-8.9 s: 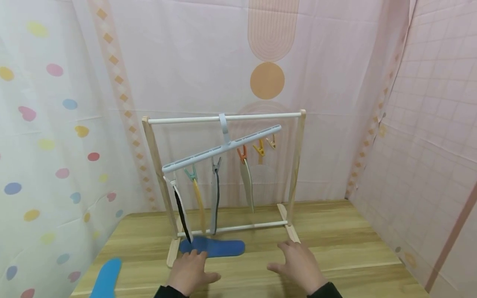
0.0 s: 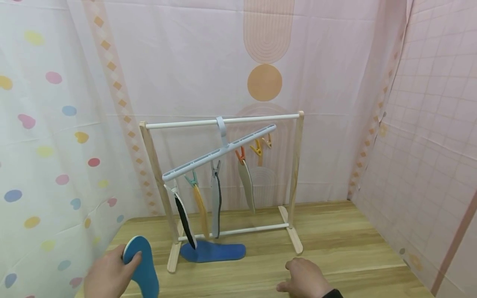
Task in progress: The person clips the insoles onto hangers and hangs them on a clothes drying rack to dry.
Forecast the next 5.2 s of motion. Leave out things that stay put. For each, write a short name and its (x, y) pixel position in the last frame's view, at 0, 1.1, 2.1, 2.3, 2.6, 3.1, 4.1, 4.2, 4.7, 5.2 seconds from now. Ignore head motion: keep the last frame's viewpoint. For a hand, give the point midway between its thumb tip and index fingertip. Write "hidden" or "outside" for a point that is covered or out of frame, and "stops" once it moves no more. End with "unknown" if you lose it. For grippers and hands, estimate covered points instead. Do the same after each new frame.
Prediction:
light blue insole: (144, 267) (178, 263) (207, 257) (212, 254) (219, 250) (225, 244) (235, 237) (235, 236) (239, 232) (242, 229)
left hand: (127, 257) (163, 250) (194, 242) (199, 240) (206, 234) (212, 229) (223, 221) (224, 220) (228, 217) (230, 215)
right hand: (270, 277) (269, 273) (270, 272) (270, 270) (270, 269) (271, 264) (270, 241) (269, 238) (267, 223) (261, 203)

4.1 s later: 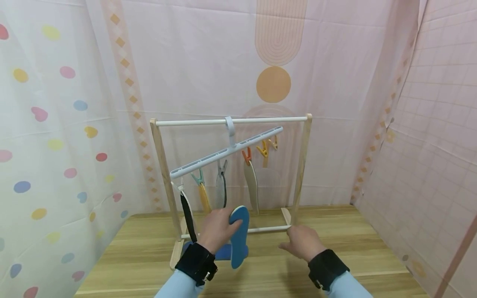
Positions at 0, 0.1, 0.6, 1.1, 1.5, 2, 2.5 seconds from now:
light blue insole: (239, 237) (240, 236) (244, 232) (247, 229) (248, 227) (251, 226) hidden
left hand: (228, 220) (229, 219) (233, 216) (235, 214) (237, 212) (241, 209) unknown
right hand: (273, 242) (273, 239) (272, 224) (266, 204) (263, 187) (258, 172) unknown

